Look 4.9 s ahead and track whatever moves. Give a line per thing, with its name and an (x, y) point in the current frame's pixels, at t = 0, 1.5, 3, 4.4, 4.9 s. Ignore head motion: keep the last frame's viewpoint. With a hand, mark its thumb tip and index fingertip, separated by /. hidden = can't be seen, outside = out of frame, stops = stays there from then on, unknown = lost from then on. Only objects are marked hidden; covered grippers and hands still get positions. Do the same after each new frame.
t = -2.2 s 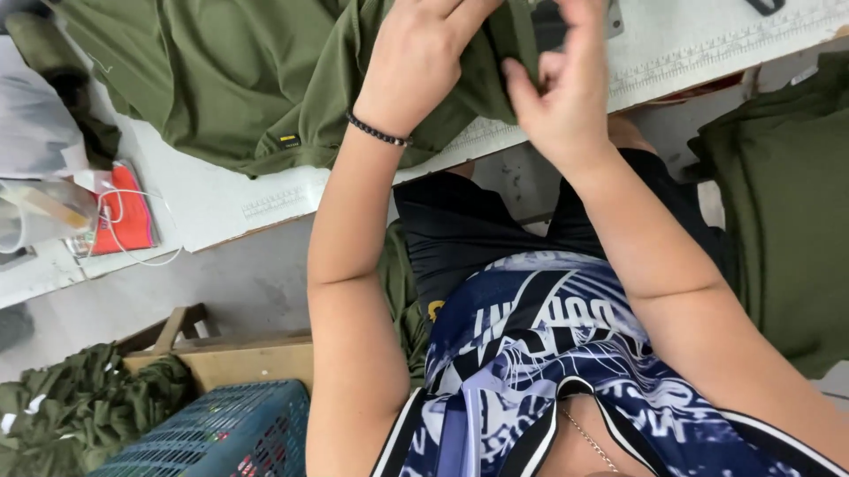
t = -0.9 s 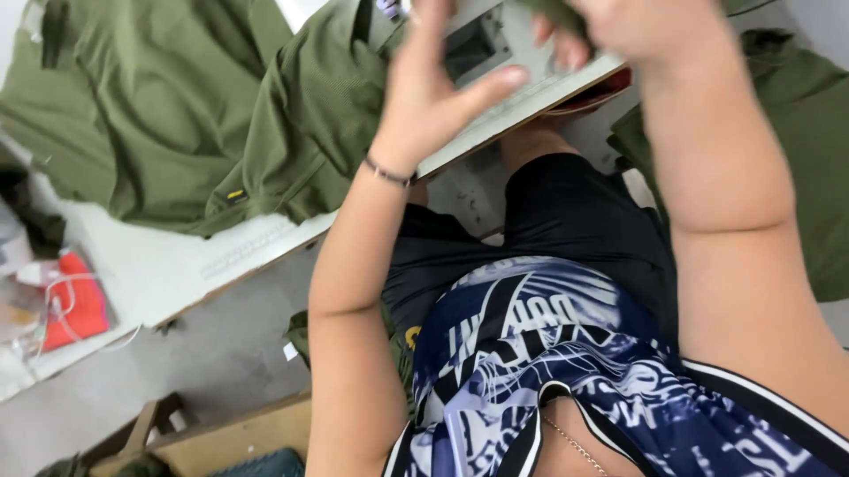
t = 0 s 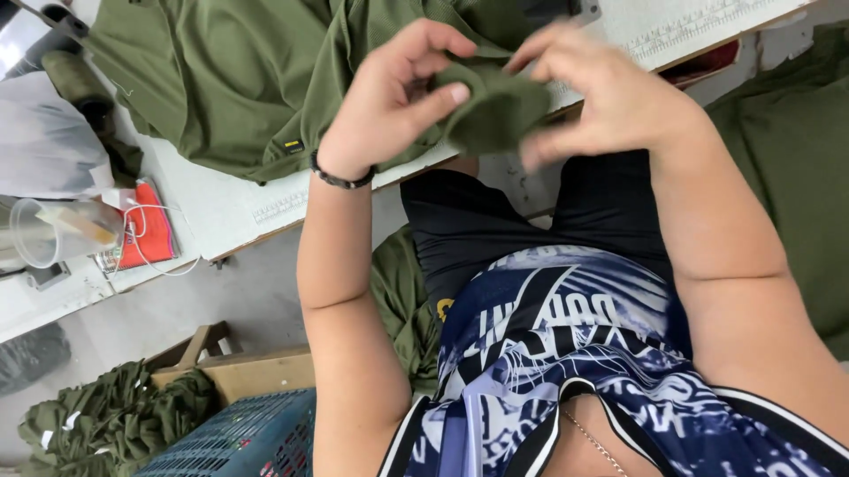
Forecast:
olive green shirt: (265, 86) (265, 86) (285, 26) (293, 24) (293, 26)
olive green ribbed cuff: (496, 106) (511, 142) (483, 16) (485, 93) (481, 96)
left hand: (467, 89)/(471, 54) (474, 99)/(469, 97) (458, 9)/(464, 1) (448, 53)/(455, 73) (456, 63)/(459, 71)
right hand: (542, 138)/(549, 86) (508, 96)/(501, 86) (476, 36)/(500, 42) (489, 76)/(512, 24) (488, 80)/(511, 25)

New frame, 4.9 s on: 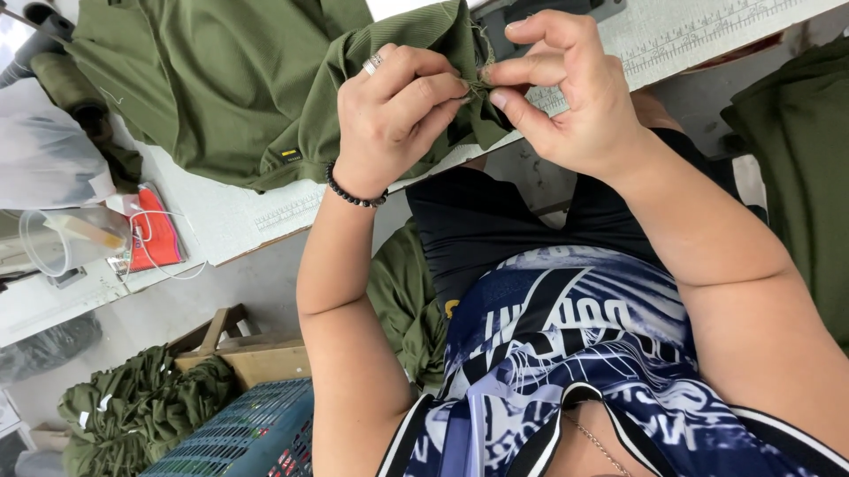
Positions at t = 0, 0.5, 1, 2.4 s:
olive green shirt: (259, 90) (256, 93) (250, 94) (240, 109)
olive green ribbed cuff: (486, 113) (488, 109) (484, 112) (472, 98)
left hand: (457, 79)/(461, 88) (460, 78)/(457, 83) (469, 79)/(450, 80) (457, 79)/(412, 77)
right hand: (494, 91)/(519, 34) (507, 90)/(513, 47) (490, 93)/(522, 53) (488, 81)/(480, 81)

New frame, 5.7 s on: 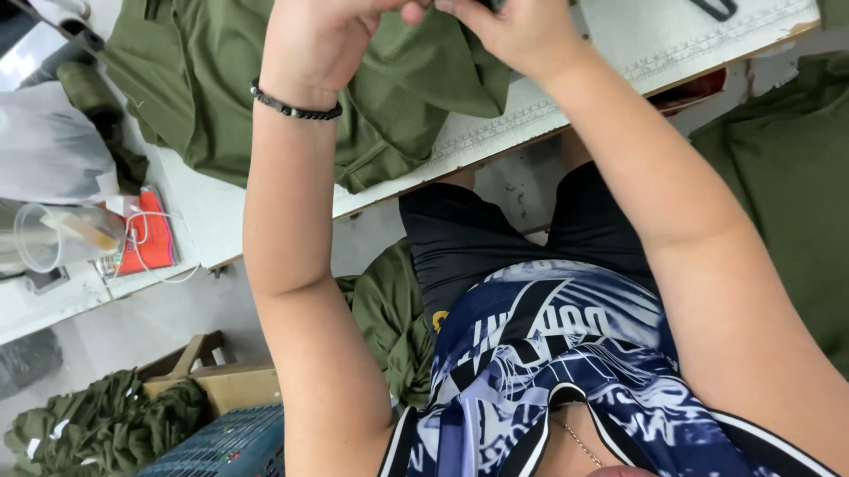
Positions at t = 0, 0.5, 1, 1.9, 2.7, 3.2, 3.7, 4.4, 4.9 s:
olive green shirt: hidden (317, 99) (268, 88) (277, 82) (281, 81) (277, 85) (272, 43) (297, 56) (305, 70)
olive green ribbed cuff: hidden (465, 72) (466, 66) (468, 66) (468, 61) (490, 72) (427, 48) (477, 55) (482, 71)

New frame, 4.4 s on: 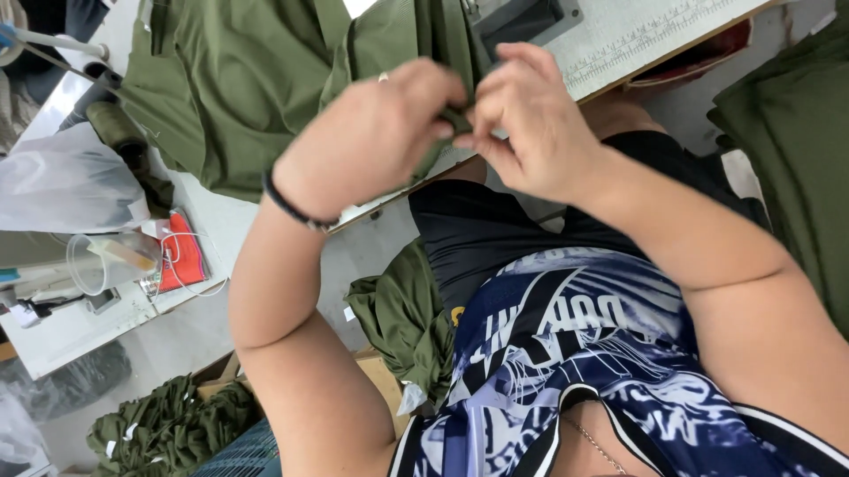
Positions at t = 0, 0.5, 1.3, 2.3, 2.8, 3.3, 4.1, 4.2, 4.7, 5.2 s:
olive green shirt: (279, 86) (291, 97) (296, 86) (307, 91) (304, 102) (298, 100) (299, 97) (294, 100) (288, 109) (264, 114)
olive green ribbed cuff: (454, 60) (464, 72) (439, 72) (455, 81) (461, 84) (464, 80) (472, 77) (475, 74) (459, 61) (466, 69)
left hand: (447, 124)/(441, 115) (463, 147)/(446, 137) (407, 136)/(408, 137) (455, 154)/(462, 154) (459, 153)/(464, 155) (462, 151)/(461, 152) (478, 157)/(475, 152) (479, 157)/(481, 151) (464, 128)/(456, 124) (439, 93)/(430, 89)
right hand: (455, 135)/(484, 126) (473, 152)/(497, 156) (452, 32)/(454, 43) (457, 29)/(458, 50) (460, 31)/(460, 42) (484, 32)/(512, 46) (467, 40)/(499, 44) (470, 34)/(509, 34) (476, 136)/(473, 126) (464, 111)/(478, 102)

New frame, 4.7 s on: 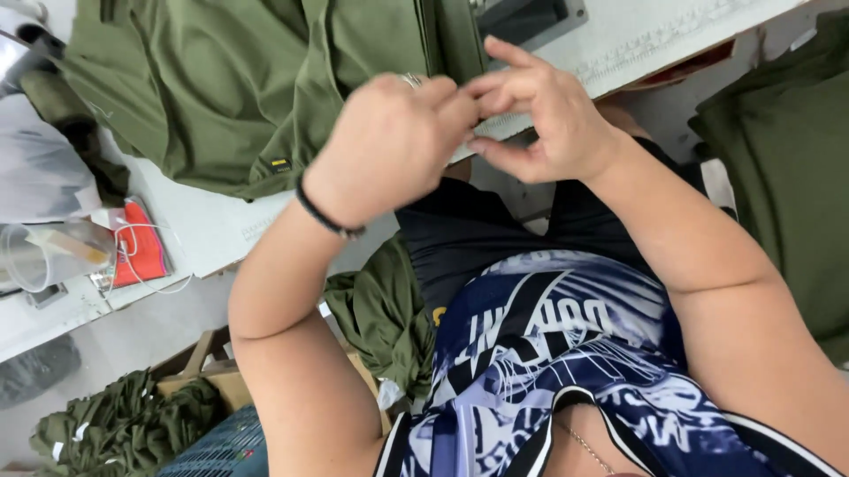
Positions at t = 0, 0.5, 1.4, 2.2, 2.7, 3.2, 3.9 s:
olive green shirt: (265, 86) (238, 90) (221, 84) (259, 101) (315, 115) (221, 102) (264, 108)
olive green ribbed cuff: (459, 46) (468, 56) (466, 82) (486, 54) (450, 63) (452, 85) (471, 31)
left hand: (460, 119)/(453, 115) (437, 80)/(429, 75) (420, 51)/(422, 43) (491, 121)/(494, 130) unknown
right hand: (472, 129)/(470, 118) (462, 101)/(478, 93) (496, 144)/(538, 135) (513, 110)/(536, 126) (502, 83)/(531, 65) (493, 115)/(544, 115) (508, 24)/(550, 5)

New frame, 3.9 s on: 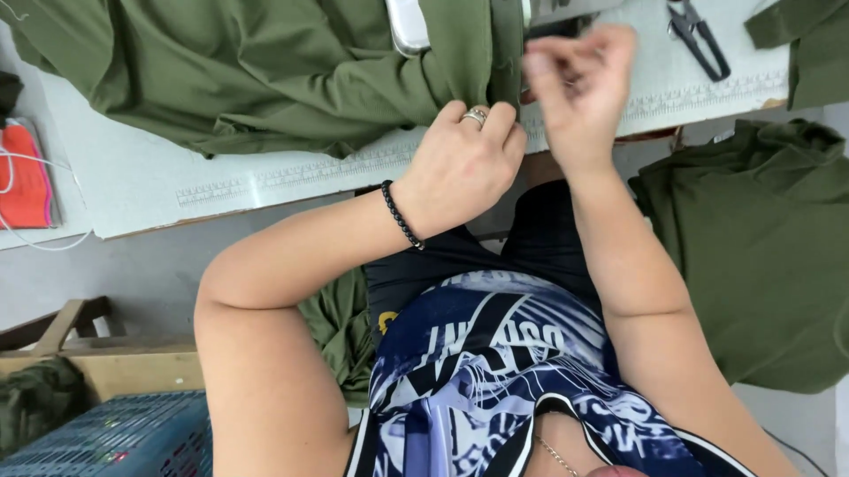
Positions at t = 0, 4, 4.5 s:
black thread snips: (696, 40) (672, 23) (660, 16)
right hand: (534, 57)/(576, 52) (634, 53)/(655, 38) (648, 27)/(647, 18)

